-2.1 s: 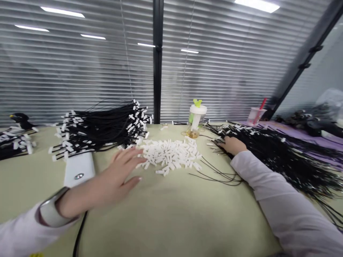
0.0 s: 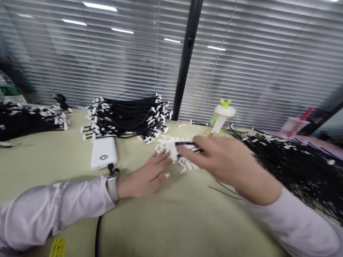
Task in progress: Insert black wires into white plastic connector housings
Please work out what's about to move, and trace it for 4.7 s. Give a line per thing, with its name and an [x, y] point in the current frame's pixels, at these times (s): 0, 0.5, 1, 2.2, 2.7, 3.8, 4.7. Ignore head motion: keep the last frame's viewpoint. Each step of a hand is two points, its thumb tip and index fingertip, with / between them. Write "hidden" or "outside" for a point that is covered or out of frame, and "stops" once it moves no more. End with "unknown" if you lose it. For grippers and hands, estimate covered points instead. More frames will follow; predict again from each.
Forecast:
black wire bundle with white connector: [185, 145] [185, 165] [217, 190] [207, 213] [205, 213] [208, 226] [207, 219]
white plastic connector housing: hidden hidden hidden [174, 191] [173, 186] [176, 188] [173, 179]
left hand: [170, 174]/[177, 159] [172, 168]/[170, 179] [170, 184]/[169, 197] [178, 200]/[177, 201] [177, 195]/[170, 199] [180, 197]/[174, 206] [178, 186]/[171, 195]
right hand: [197, 159]/[178, 153] [199, 169]/[175, 168] [271, 191]/[255, 187] [177, 185]/[176, 187] [178, 189]/[180, 193] [182, 201]/[184, 213] [211, 166]/[204, 163]

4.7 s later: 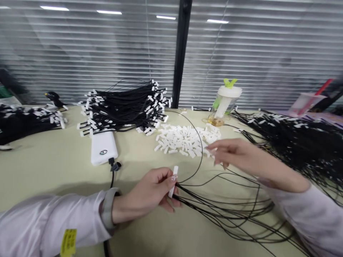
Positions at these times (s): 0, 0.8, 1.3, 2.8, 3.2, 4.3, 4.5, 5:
black wire bundle with white connector: [214, 208] [218, 211] [216, 211] [212, 217] [213, 222] [212, 198] [210, 202] [201, 200]
white plastic connector housing: [176, 171] [176, 171] [176, 171] [176, 174] [177, 177] [168, 164] [171, 166] [172, 167]
left hand: [182, 177]/[175, 186] [180, 177]/[175, 187] [179, 177]/[175, 187] [180, 179]/[176, 191] [183, 184]/[178, 194] [175, 169]/[173, 178] [177, 171]/[174, 181] [177, 173]/[174, 183]
right hand: [217, 154]/[209, 151] [256, 120]/[251, 111] [197, 165]/[195, 167] [192, 173]/[186, 175] [191, 175]/[186, 177] [202, 182]/[210, 193] [190, 181]/[189, 187] [187, 182]/[190, 190]

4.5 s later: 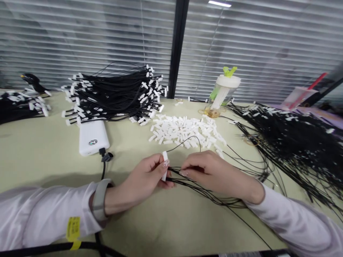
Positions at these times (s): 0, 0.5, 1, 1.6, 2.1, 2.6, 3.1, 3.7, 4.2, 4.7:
black wire bundle with white connector: [204, 191] [195, 188] [207, 192] [206, 196] [205, 200] [203, 203] [203, 192] [202, 185] [202, 184] [203, 198]
white plastic connector housing: [165, 156] [166, 157] [167, 158] [169, 160] [172, 165] [173, 168] [163, 155] [162, 153] [160, 152] [168, 159]
left hand: [171, 161]/[168, 171] [171, 163]/[168, 173] [172, 165]/[168, 175] [174, 167]/[169, 177] [178, 172]/[176, 181] [179, 175]/[178, 185] [170, 161]/[168, 170] [168, 158]/[167, 167] [167, 157]/[166, 166] [172, 165]/[170, 176]
right hand: [184, 170]/[183, 176] [181, 172]/[184, 179] [234, 124]/[230, 120] [195, 154]/[195, 158] [185, 164]/[185, 171] [187, 166]/[187, 173] [203, 155]/[208, 156] [204, 156]/[204, 162] [275, 115]/[300, 79] [191, 157]/[187, 159]

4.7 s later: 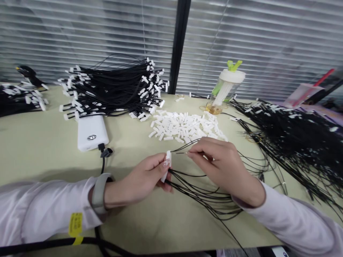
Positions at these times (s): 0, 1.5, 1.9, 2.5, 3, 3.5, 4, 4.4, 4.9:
black wire bundle with white connector: [204, 196] [202, 191] [197, 183] [201, 188] [206, 188] [200, 196] [200, 199] stops
white plastic connector housing: [168, 156] [165, 152] [164, 150] [167, 153] [168, 155] [171, 160] [172, 161] stops
left hand: [172, 162]/[171, 173] [170, 158]/[169, 168] [170, 156]/[168, 165] [173, 158]/[168, 169] [174, 162]/[168, 172] [176, 167]/[173, 176] [177, 168]/[174, 178] stops
right hand: [192, 154]/[188, 156] [199, 147]/[197, 141] [190, 168]/[196, 178] [202, 157]/[205, 162] [248, 118]/[250, 92] [188, 159]/[184, 165] [186, 158]/[184, 165] [186, 159]/[185, 167] [185, 158]/[188, 168]

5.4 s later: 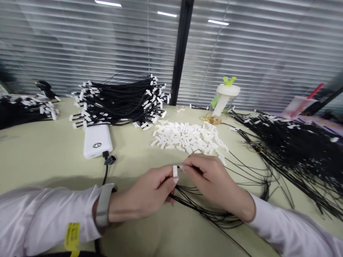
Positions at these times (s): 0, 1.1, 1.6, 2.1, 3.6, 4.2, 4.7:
black wire bundle with white connector: [203, 207] [193, 187] [201, 193] [204, 202] [202, 209] [203, 215] [202, 216]
white plastic connector housing: [175, 171] [165, 157] [166, 159] [170, 163] [171, 165] [174, 170] [174, 170]
left hand: [180, 178]/[180, 188] [171, 162]/[170, 172] [172, 164]/[168, 175] [175, 169]/[171, 180] [176, 171]/[172, 183] [179, 177]/[175, 188] [182, 176]/[175, 188]
right hand: [185, 168]/[185, 176] [195, 183]/[207, 197] [237, 131]/[232, 125] [207, 155]/[203, 154] [195, 168]/[189, 167] [192, 172]/[186, 173] [193, 176]/[190, 177]

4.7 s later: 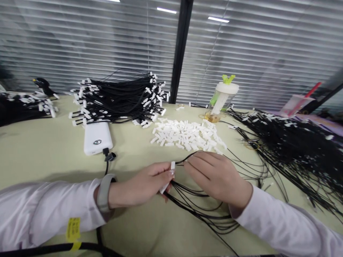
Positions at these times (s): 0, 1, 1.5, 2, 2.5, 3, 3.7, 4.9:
black wire bundle with white connector: [199, 208] [196, 204] [196, 205] [196, 207] [196, 208] [195, 211] [196, 200] [198, 205]
white plastic connector housing: [173, 166] [174, 162] [171, 160] [171, 162] [173, 164] [173, 166] [168, 156] [172, 161]
left hand: [181, 171]/[174, 182] [177, 166]/[175, 177] [175, 162]/[171, 175] [176, 164]/[172, 178] [177, 167]/[172, 180] [177, 170]/[172, 183] [172, 159]/[172, 171] [175, 167]/[174, 177]
right hand: [191, 170]/[189, 172] [184, 169]/[188, 174] [188, 166]/[184, 167] [185, 169]/[184, 170] [186, 167]/[186, 168] [182, 170]/[184, 172] [200, 172]/[202, 179] [187, 162]/[190, 172]

